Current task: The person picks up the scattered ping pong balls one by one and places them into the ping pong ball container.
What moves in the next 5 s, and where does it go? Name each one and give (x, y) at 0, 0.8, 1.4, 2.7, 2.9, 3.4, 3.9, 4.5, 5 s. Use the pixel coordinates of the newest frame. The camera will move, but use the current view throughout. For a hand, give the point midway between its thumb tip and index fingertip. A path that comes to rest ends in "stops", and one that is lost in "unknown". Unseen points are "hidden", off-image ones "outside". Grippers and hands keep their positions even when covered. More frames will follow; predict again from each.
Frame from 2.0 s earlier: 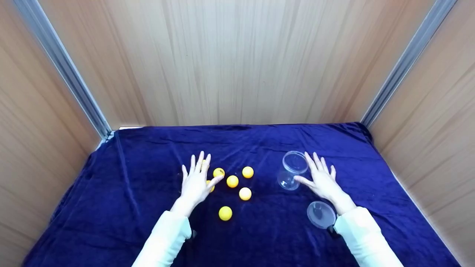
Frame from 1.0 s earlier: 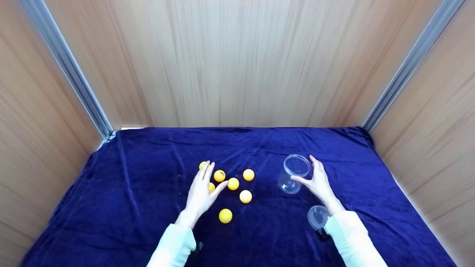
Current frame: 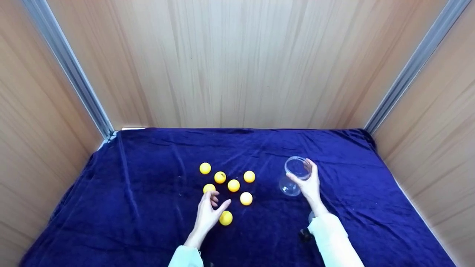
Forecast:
orange ping pong ball: (226, 218) (226, 218) (227, 217) (263, 176) (271, 171) (282, 162) (292, 160) (289, 177) (289, 177)
left hand: (221, 198) (225, 214) (227, 216) (263, 176) (271, 171) (283, 162) (293, 160) (293, 157) (284, 163)

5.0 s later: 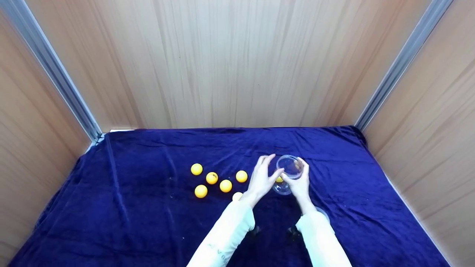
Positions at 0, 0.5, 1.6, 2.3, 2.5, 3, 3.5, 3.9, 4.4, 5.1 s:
orange ping pong ball: (237, 197) (237, 197) (237, 197) (239, 198) (238, 199) (243, 194) (251, 183) (259, 173) (273, 166) (286, 161)
left hand: (276, 162) (263, 172) (242, 193) (238, 198) (238, 197) (243, 193) (251, 182) (259, 172) (273, 164) (285, 159)

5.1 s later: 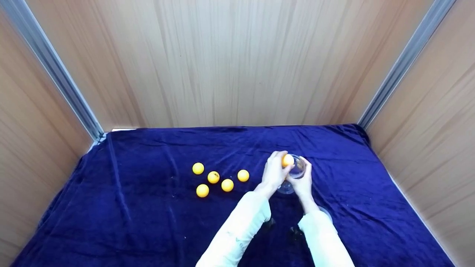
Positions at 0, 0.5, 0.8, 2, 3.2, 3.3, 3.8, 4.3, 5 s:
orange ping pong ball: (288, 160) (289, 185) stops
orange ping pong ball: (243, 176) (243, 176) (243, 176) (243, 176) (243, 175) (244, 174) (250, 169) (260, 163) (278, 160)
left hand: (287, 158) (287, 156) (282, 157) (247, 167) (241, 177) (241, 176) (248, 170) (258, 165) (276, 162)

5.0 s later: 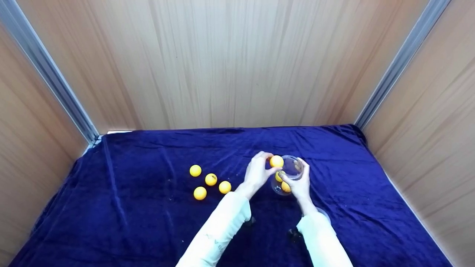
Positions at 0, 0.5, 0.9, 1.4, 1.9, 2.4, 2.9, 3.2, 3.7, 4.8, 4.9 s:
orange ping pong ball: (276, 162) (284, 163) (280, 179) stops
orange ping pong ball: (225, 187) (225, 187) (225, 187) (225, 187) (225, 187) (225, 187) (225, 187) (225, 187) (225, 186) (244, 176) (248, 174)
left hand: (274, 163) (282, 164) (279, 163) (269, 170) (254, 180) (238, 184) (228, 186) (225, 186) (223, 186) (244, 175) (247, 174)

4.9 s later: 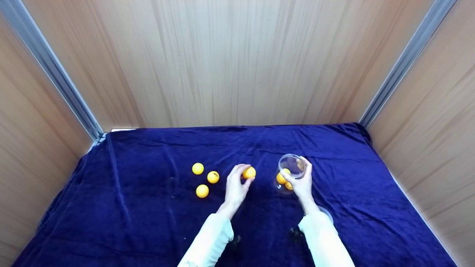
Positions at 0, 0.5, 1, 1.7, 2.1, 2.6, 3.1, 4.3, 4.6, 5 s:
orange ping pong ball: (249, 173) (264, 166) (277, 162) (291, 160) (294, 172) stops
left hand: (249, 172) (264, 165) (277, 161) (290, 158) (287, 158) (272, 163) (253, 172) (215, 185) (207, 186) (202, 188)

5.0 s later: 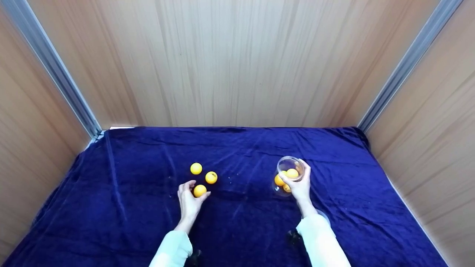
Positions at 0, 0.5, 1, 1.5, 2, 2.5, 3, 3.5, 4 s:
orange ping pong ball: (200, 191) (200, 191) (200, 190) (203, 187) (215, 180) (234, 174) (255, 168) (274, 162) (288, 175)
left hand: (199, 188) (199, 191) (198, 191) (202, 186) (213, 180) (232, 173) (253, 168) (273, 163) (283, 158)

